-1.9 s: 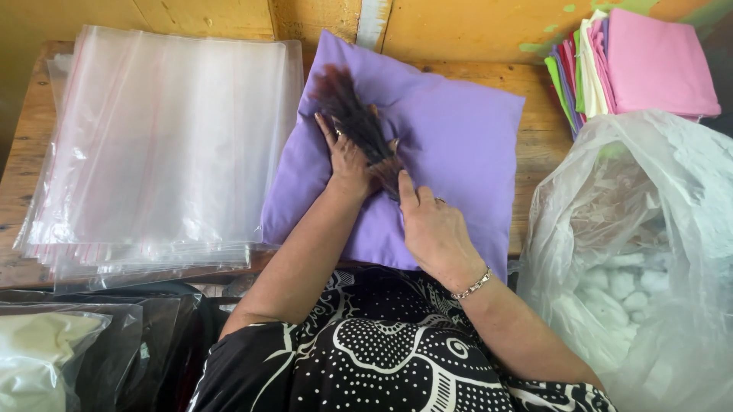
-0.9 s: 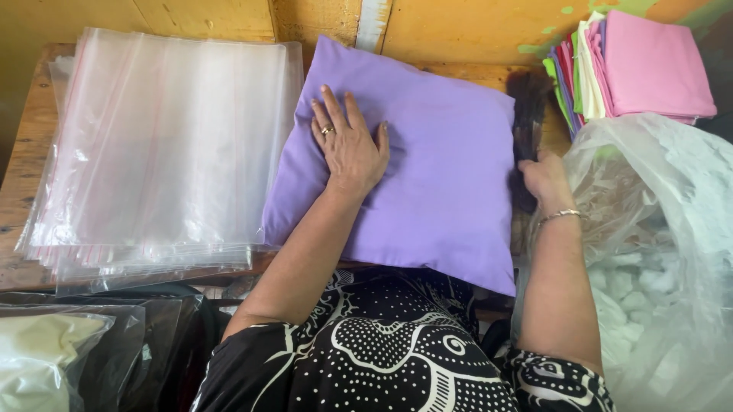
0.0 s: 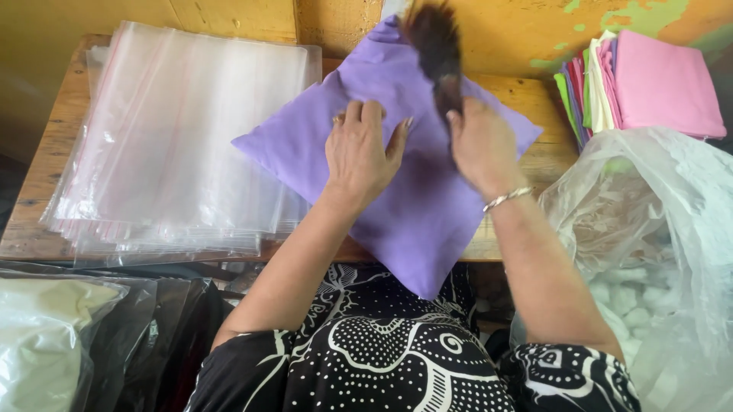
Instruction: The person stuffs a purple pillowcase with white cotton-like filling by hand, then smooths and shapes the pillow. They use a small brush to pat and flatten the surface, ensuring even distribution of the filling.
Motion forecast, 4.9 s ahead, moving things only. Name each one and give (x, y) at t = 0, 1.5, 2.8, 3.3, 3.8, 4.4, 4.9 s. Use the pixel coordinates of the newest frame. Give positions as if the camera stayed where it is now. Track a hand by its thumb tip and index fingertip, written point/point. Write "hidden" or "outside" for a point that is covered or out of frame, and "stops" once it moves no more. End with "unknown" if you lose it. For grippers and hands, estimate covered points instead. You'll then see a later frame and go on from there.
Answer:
purple pillow: (389, 154) (398, 145) (399, 150) (394, 145) (394, 143) (396, 176) (412, 176)
dark feather duster: (443, 74) (511, 143) (382, 123) (522, 117) (503, 120) (487, 126) (486, 228)
left hand: (406, 128)/(380, 120) (393, 132)/(381, 128) (399, 164)/(381, 135) (400, 151)/(382, 118) (403, 153)/(376, 112) (412, 98)/(392, 75) (417, 100)/(404, 84)
right hand: (455, 114)/(464, 113) (477, 169)/(482, 159) (413, 187)/(412, 159) (511, 173)/(520, 160) (504, 161)/(512, 157) (513, 190)/(514, 168) (530, 266)/(519, 247)

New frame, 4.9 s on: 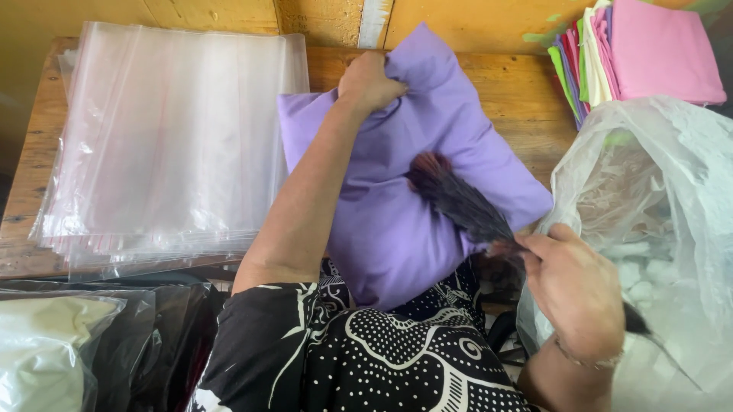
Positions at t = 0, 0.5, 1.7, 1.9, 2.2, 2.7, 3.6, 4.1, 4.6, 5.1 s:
purple pillow: (403, 169) (435, 56) (405, 151) (410, 151) (414, 158) (389, 148) (409, 155) (401, 148) stops
dark feather duster: (481, 220) (487, 152) (484, 101) (503, 89) (490, 104) (505, 91) (482, 84) (495, 88) (510, 103) (566, 108)
left hand: (402, 91)/(388, 75) (435, 74)/(455, 77) (425, 181)/(411, 137) (431, 192)/(418, 142) (424, 200)/(427, 151) (426, 140)/(399, 98) (436, 236)/(419, 162) (396, 136)/(383, 105) (418, 171)/(393, 119) (362, 131)/(372, 73)
right hand: (528, 256)/(516, 237) (509, 179)/(503, 155) (511, 136)/(503, 125) (526, 124)/(528, 113) (486, 148)/(507, 144) (506, 150)/(516, 143) (492, 124)/(511, 123) (507, 146)/(517, 127) (515, 131)/(524, 123) (562, 149)/(569, 151)

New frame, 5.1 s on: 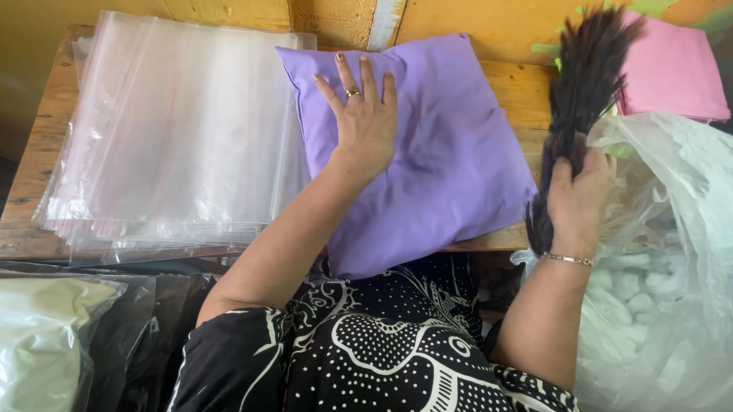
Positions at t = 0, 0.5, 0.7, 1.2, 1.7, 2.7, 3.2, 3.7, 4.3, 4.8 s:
purple pillow: (407, 151) (422, 164) (420, 165) (439, 173) (442, 175) (437, 182) (436, 180) (437, 186) stops
dark feather duster: (573, 120) (405, 125) (487, 100) (411, 105) (493, 95) (477, 96) stops
left hand: (371, 133)/(384, 76) (441, 189)/(424, 150) (436, 165)/(411, 120) (442, 173)/(426, 129) (411, 125)/(382, 104) (430, 132)/(404, 104) (434, 118)/(397, 108) (430, 132)/(406, 117) (452, 113)/(442, 85) (451, 138)/(440, 112)
right hand: (567, 161)/(573, 162) (450, 144)/(442, 136) (511, 138)/(512, 132) (448, 130)/(445, 125) (506, 134)/(513, 135) (489, 138)/(496, 138) stops

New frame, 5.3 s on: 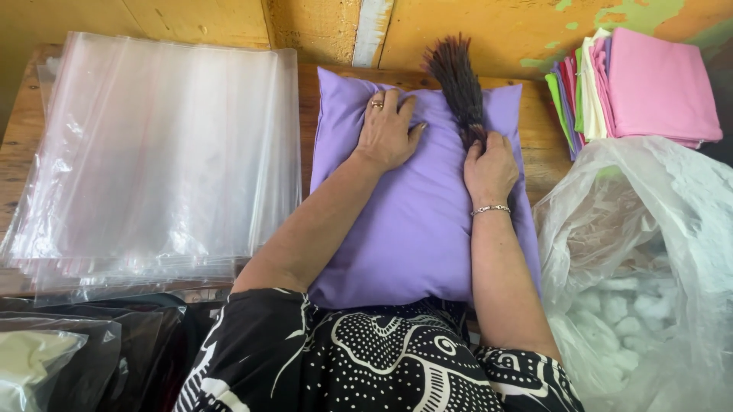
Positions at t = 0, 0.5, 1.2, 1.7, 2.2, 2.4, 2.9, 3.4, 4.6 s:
left hand: (422, 127)/(413, 99) (423, 169)/(399, 137) (421, 151)/(397, 123) (418, 189)/(384, 154) (444, 203)/(408, 178) (423, 165)/(373, 129) (422, 168)/(380, 145) (424, 155)/(387, 123) (404, 161)/(385, 129)

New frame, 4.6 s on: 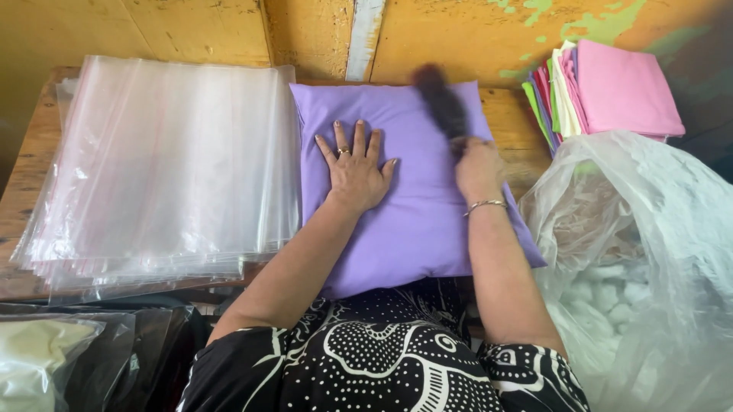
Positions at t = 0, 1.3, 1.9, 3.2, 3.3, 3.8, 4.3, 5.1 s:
purple pillow: (403, 185) (399, 193) (397, 191) (409, 186) (405, 187) (404, 189) (401, 186) (400, 159)
dark feather duster: (447, 114) (476, 117) (474, 118) (418, 134) (450, 119) (397, 139) (443, 126) (498, 69)
left hand: (394, 162)/(375, 133) (399, 165)/(378, 137) (398, 166)/(377, 139) (401, 171)/(380, 139) (401, 170)/(380, 140) (398, 174)/(377, 145) (417, 184)/(380, 140) (375, 156)/(377, 142)
right hand: (469, 152)/(467, 151) (481, 155)/(485, 154) (480, 156)/(485, 153) (450, 162)/(446, 155) (475, 155)/(475, 146) (430, 161)/(423, 154) (449, 152)/(475, 144) (495, 111)/(516, 111)

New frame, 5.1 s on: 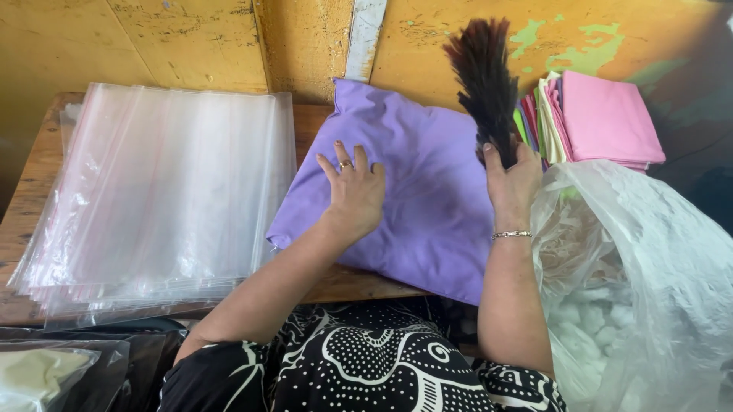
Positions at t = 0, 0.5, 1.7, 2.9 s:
purple pillow: (395, 192) (386, 194) (416, 209) (415, 219)
dark feather duster: (490, 105) (474, 103) (391, 150) (416, 155)
left hand: (370, 189)/(372, 175) (378, 228)/(396, 177) (421, 221)/(410, 186) (385, 169)/(357, 150)
right hand: (487, 146)/(508, 145) (486, 146)/(499, 138) (427, 179)/(421, 169) (445, 185)/(441, 181)

